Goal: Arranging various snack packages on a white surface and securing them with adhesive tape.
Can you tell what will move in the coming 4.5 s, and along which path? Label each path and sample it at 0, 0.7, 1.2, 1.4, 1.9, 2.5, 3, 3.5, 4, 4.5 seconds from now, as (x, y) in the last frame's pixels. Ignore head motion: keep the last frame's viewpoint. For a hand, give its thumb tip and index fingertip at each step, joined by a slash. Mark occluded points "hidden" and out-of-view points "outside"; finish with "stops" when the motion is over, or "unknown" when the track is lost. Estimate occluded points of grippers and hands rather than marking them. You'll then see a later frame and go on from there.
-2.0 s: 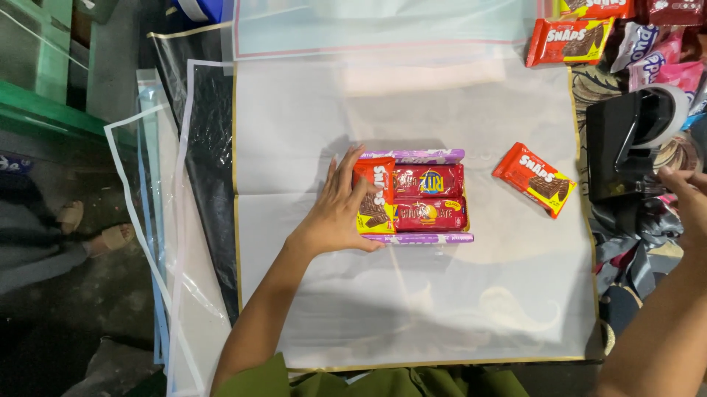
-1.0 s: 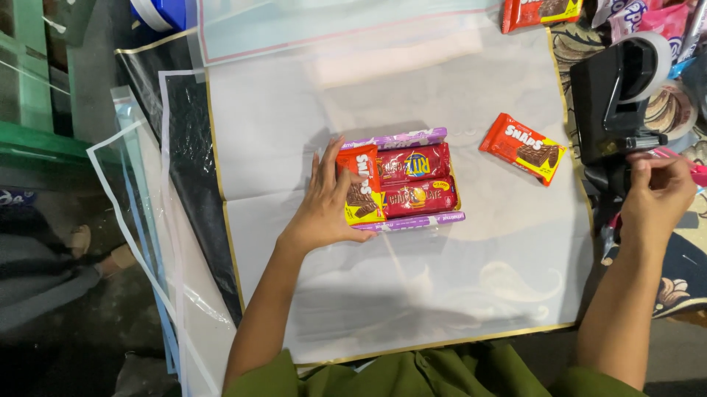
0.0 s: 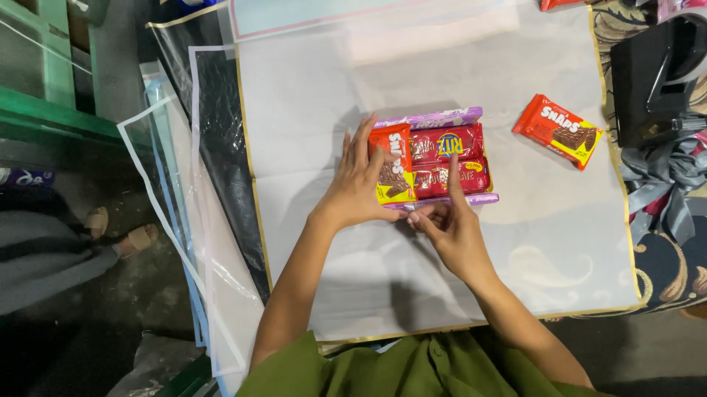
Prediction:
strip of clear adhesive tape: (415, 213) (409, 202) (414, 206) (406, 203) (400, 201) stops
right hand: (415, 216)/(448, 160) (410, 204)/(416, 171) (413, 211)/(414, 202) (404, 209)/(408, 203) (400, 205)/(403, 200) (400, 205)/(403, 197) (400, 206)/(403, 198) (401, 208)/(398, 190) (400, 207)/(399, 190) (402, 196)/(397, 195)

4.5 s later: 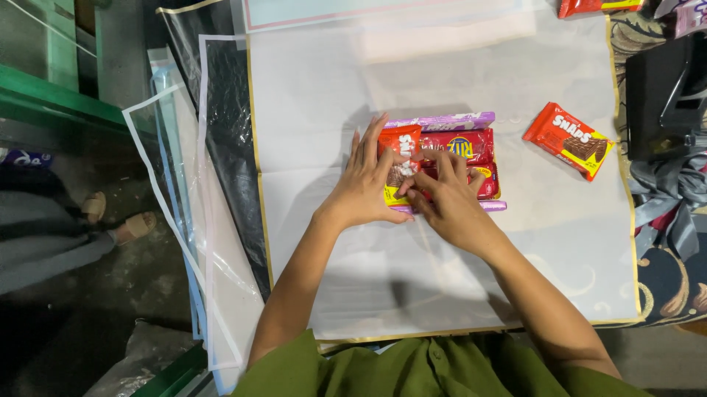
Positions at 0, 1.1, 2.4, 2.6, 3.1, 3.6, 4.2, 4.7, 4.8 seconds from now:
strip of clear adhesive tape: hidden hidden (704, 153) (706, 154) (650, 140) (413, 121) (405, 129) (398, 128) (398, 129)
right hand: (412, 196)/(406, 195) (591, 141)/(584, 130) (704, 153)/(691, 160) outside/(698, 164) (655, 140)/(634, 146) (407, 140)/(419, 93) (410, 136)/(408, 128) (401, 131)/(399, 127) (400, 133)/(400, 128)

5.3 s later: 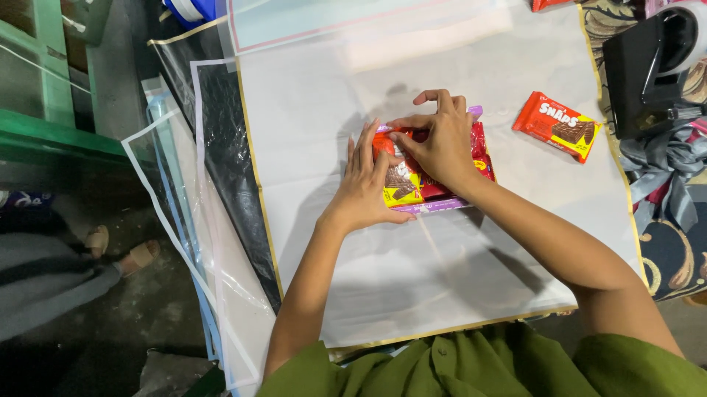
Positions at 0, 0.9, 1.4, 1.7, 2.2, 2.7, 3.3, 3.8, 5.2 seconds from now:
orange and yellow Snaps packet: (556, 127) (556, 127) (556, 127) (556, 127) (556, 127) (556, 127) (556, 127) (556, 127) (579, 105)
left hand: (413, 222)/(397, 167) (413, 223)/(397, 167) (412, 225)/(396, 168) (411, 225)/(392, 170) (413, 225)/(394, 169) (413, 226)/(396, 169) (415, 228)/(394, 171) (421, 221)/(400, 165) (579, 149)/(549, 130)
right hand: (394, 136)/(394, 128) (394, 139)/(397, 132) (397, 131)/(391, 120) (392, 147)/(385, 125) (405, 137)/(392, 114) (408, 151)/(394, 126) (407, 152)/(392, 140) (428, 148)/(413, 128) (588, 111)/(604, 90)

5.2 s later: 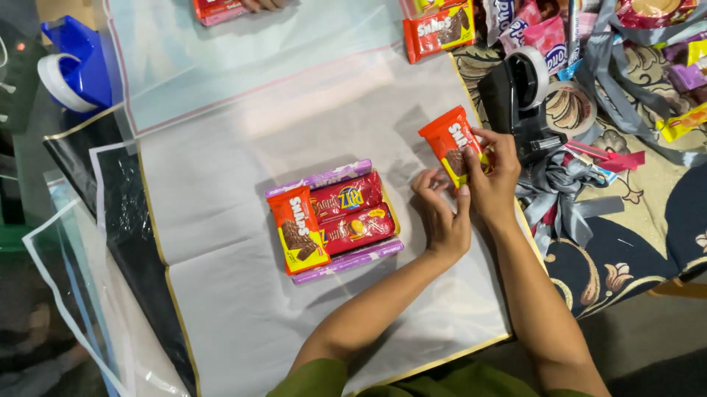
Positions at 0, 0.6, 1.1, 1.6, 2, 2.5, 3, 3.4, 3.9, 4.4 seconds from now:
orange and yellow Snaps packet: (456, 146) (413, 138) (404, 138) (457, 4) (441, 9) (449, 11) stops
pink Kue Sachima snack packet: hidden hidden hidden hidden hidden hidden hidden hidden outside (541, 124)
left hand: (462, 188)/(434, 172) (467, 187)/(440, 160) (443, 188)/(423, 172) (448, 188)/(431, 179) (462, 196)/(448, 183) (469, 197)/(454, 186) (469, 191)/(458, 181) stops
right hand: (465, 150)/(474, 130) (431, 173)/(433, 143) (405, 164)/(423, 135) (461, 49)/(462, 23) (457, 23)/(450, 22) (442, 127)/(434, 116) (573, 65)/(560, 71) (578, 48)/(578, 3) outside (557, 98)/(527, 91)

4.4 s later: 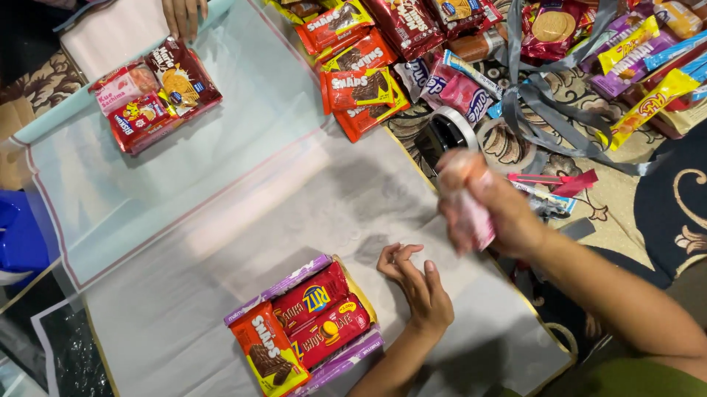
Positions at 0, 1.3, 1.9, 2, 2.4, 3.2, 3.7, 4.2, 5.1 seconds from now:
pink Kue Sachima snack packet: (468, 204) (425, 270) (426, 262) (427, 257) (431, 254) (420, 255) (413, 245) (379, 251) (359, 278)
left hand: (421, 267)/(422, 252) (415, 272)/(404, 256) (423, 263)/(406, 246) (437, 261)/(406, 239) (440, 257)/(426, 240) (418, 256)/(414, 242) (424, 262)/(397, 230) (400, 273)/(350, 264) (392, 340)/(330, 294)
right hand: (474, 179)/(446, 170) (418, 263)/(411, 248) (423, 240)/(417, 234) (428, 235)/(422, 228) (438, 232)/(428, 224) (432, 234)/(412, 222) (435, 229)/(420, 223) (415, 279)/(395, 234) (380, 305)/(367, 235)

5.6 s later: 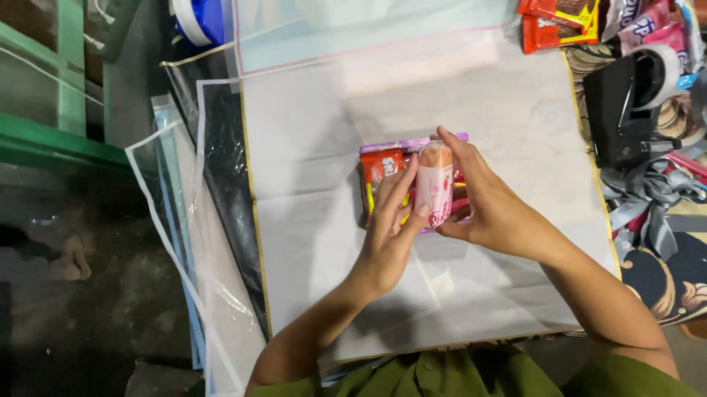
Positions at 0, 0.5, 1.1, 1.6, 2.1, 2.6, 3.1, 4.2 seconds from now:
pink Kue Sachima snack packet: (434, 184) (438, 172) (420, 185) (416, 181) stops
left hand: (424, 205)/(416, 161) (384, 216)/(375, 179) (385, 222)/(380, 185) (385, 220)/(385, 186) (378, 217)/(385, 188) stops
right hand: (436, 225)/(440, 133) (435, 208)/(450, 135) (421, 224)/(423, 155) (421, 223)/(419, 153) (420, 222)/(420, 154) (419, 221)/(418, 152) (426, 216)/(424, 147) (427, 203)/(419, 165)

